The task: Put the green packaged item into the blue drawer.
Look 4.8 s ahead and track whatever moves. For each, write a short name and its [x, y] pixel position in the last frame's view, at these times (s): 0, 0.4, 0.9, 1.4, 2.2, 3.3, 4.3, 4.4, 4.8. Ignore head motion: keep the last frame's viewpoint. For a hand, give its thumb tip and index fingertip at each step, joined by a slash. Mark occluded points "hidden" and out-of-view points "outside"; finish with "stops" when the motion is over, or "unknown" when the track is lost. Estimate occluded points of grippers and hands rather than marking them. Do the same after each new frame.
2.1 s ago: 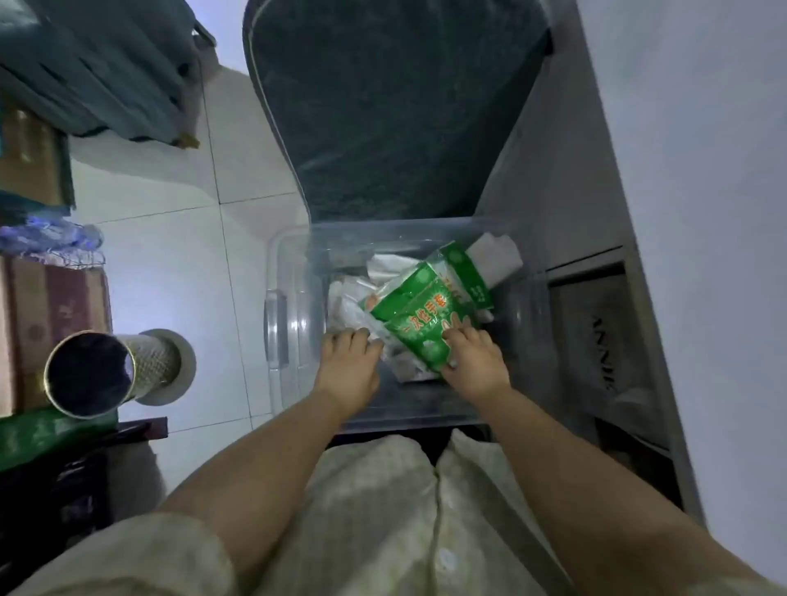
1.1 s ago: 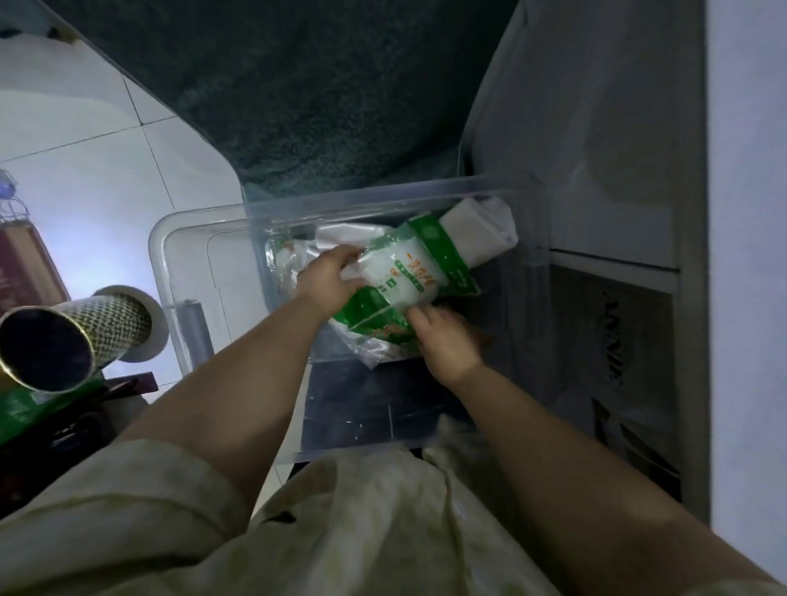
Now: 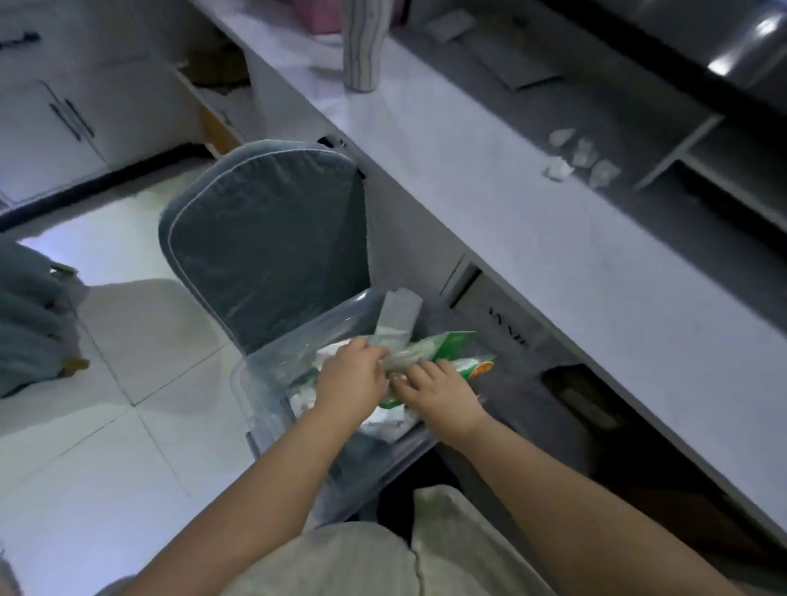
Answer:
green disposable glove packets: [421, 356] [565, 460] outside outside outside outside outside outside outside
left hand: [377, 361]/[388, 349] [541, 449]/[554, 439] outside outside outside outside outside outside outside
right hand: [424, 404]/[407, 393] [573, 477]/[573, 455] outside outside outside outside outside outside outside

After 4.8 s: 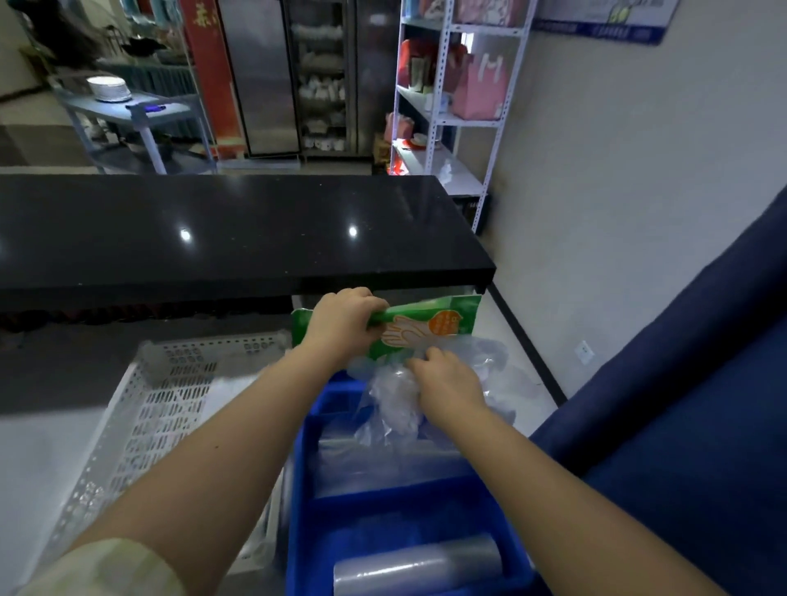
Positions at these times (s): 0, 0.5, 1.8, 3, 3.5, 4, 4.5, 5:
green disposable glove packets: [393, 326] [389, 355] [380, 341] stops
crumpled thin clear plastic: [418, 387] [430, 392] [381, 367] [387, 360] [390, 363] [386, 370] [363, 363] [306, 422]
left hand: [385, 324]/[387, 303] [379, 363]/[387, 340] [356, 392]/[367, 375] [359, 399]/[359, 376] [377, 389]/[378, 375] [364, 396]/[363, 398] [337, 367]/[335, 350] outside
right hand: [423, 389]/[411, 363] [441, 395]/[429, 362] [403, 386]/[390, 371] [414, 396]/[403, 384] [405, 387]/[397, 377] [391, 404]/[408, 408] [363, 368]/[352, 351] outside

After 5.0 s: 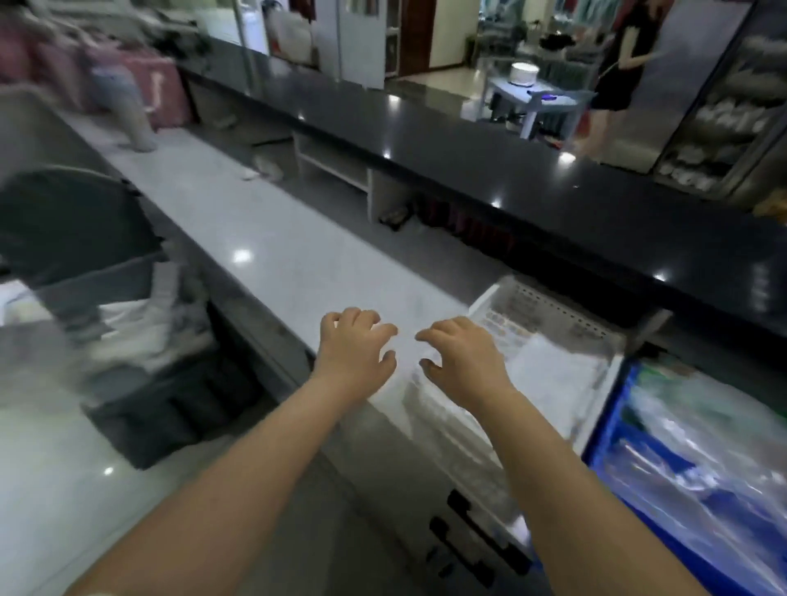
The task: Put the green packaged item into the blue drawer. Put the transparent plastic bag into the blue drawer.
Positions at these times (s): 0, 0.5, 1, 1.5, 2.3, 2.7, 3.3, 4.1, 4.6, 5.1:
folded bundle of transparent bags: [133, 338] [133, 338] [133, 338] [133, 338] [133, 338] [134, 339] [92, 291] [101, 237] [184, 234] [358, 332]
left hand: [392, 349]/[393, 329] [63, 380]/[55, 357] [49, 318]/[39, 307] [59, 314]/[61, 305] [103, 344]/[131, 321] [109, 343]/[122, 336] [72, 294]/[77, 288] [85, 235]/[91, 228] [173, 227]/[181, 221] [340, 314]/[350, 309]
right hand: [422, 358]/[417, 334] [102, 363]/[98, 342] [89, 299]/[79, 290] [92, 299]/[88, 293] [149, 330]/[152, 327] [150, 323]/[151, 321] [125, 276]/[126, 273] [107, 264]/[117, 254] [157, 292]/[177, 277] [333, 467]/[361, 443]

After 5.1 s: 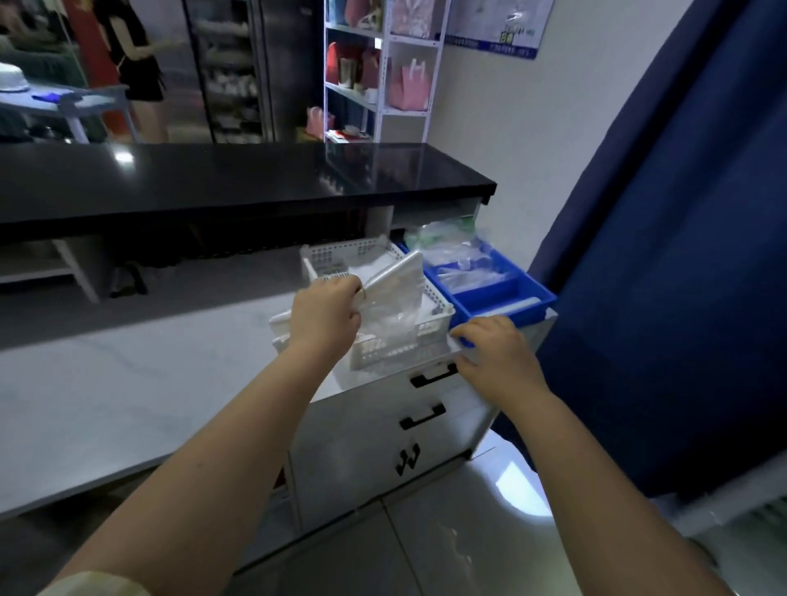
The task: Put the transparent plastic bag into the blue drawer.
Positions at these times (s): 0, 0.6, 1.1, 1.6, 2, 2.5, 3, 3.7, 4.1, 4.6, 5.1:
folded bundle of transparent bags: [371, 305] [436, 236] [481, 238] [475, 227] [470, 223] [476, 217] [488, 212] [519, 242] [503, 247] [499, 235] [499, 235]
loose roll of clear plastic bags: [467, 278] [467, 278] [467, 278] [467, 278] [467, 282] [475, 269] [504, 244] [544, 246] [541, 244] [509, 245] [484, 265]
left hand: [346, 309]/[352, 298] [418, 245]/[423, 237] [466, 243]/[471, 239] [457, 239]/[455, 230] [454, 234]/[450, 224] [459, 228]/[456, 219] [466, 222]/[463, 212] [495, 257]/[493, 250] [474, 257]/[478, 256] [461, 239]/[461, 232] [459, 272]/[454, 269]
right hand: [457, 354]/[452, 331] [481, 283]/[477, 274] [504, 271]/[501, 268] [481, 275]/[473, 271] [475, 292]/[461, 278] [476, 275]/[472, 274] [500, 251]/[495, 249] [536, 254]/[535, 254] [535, 252]/[534, 251] [502, 252]/[500, 252] [478, 275]/[474, 264]

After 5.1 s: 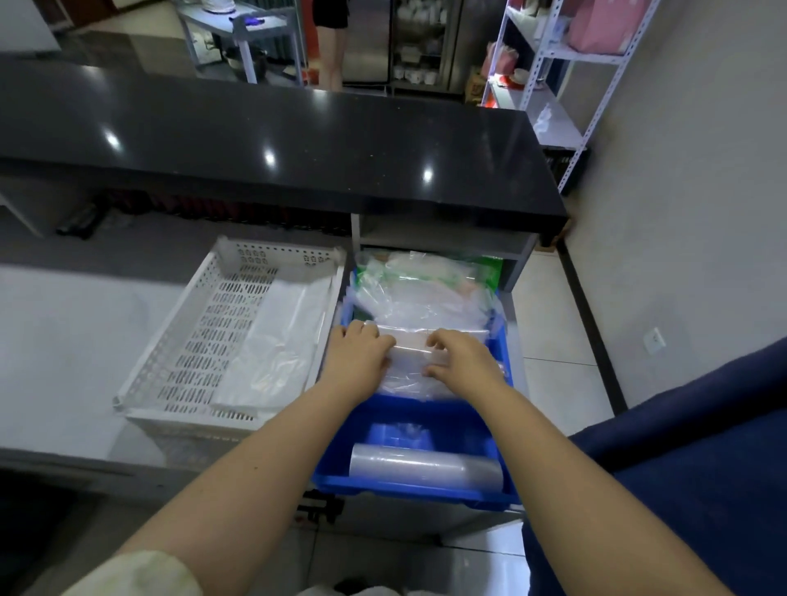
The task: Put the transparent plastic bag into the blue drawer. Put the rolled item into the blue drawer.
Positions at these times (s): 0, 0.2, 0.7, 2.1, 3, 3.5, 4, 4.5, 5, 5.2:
loose roll of clear plastic bags: [414, 369] [420, 376] [434, 372] stops
left hand: [386, 356]/[388, 346] [385, 360]/[386, 351] [273, 392]/[265, 367] outside outside outside outside outside outside outside
right hand: [423, 371]/[429, 350] [446, 369]/[441, 361] [337, 368]/[324, 358] outside outside outside outside outside outside outside

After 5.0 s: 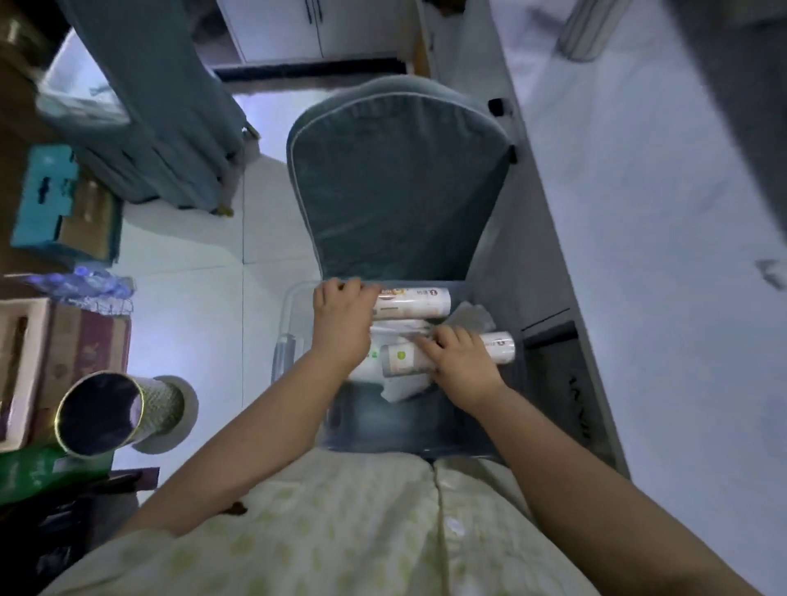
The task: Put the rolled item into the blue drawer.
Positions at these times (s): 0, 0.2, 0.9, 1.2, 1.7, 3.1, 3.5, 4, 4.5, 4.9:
white roll with printed label: [391, 304] [402, 312] outside outside hidden hidden hidden hidden hidden hidden
white labelled roll with green dot: [448, 353] [462, 378] outside outside hidden hidden hidden hidden hidden hidden
left hand: [354, 318]/[376, 284] [360, 324]/[393, 291] outside unknown
right hand: [431, 367]/[418, 330] [441, 393]/[433, 352] outside outside unknown

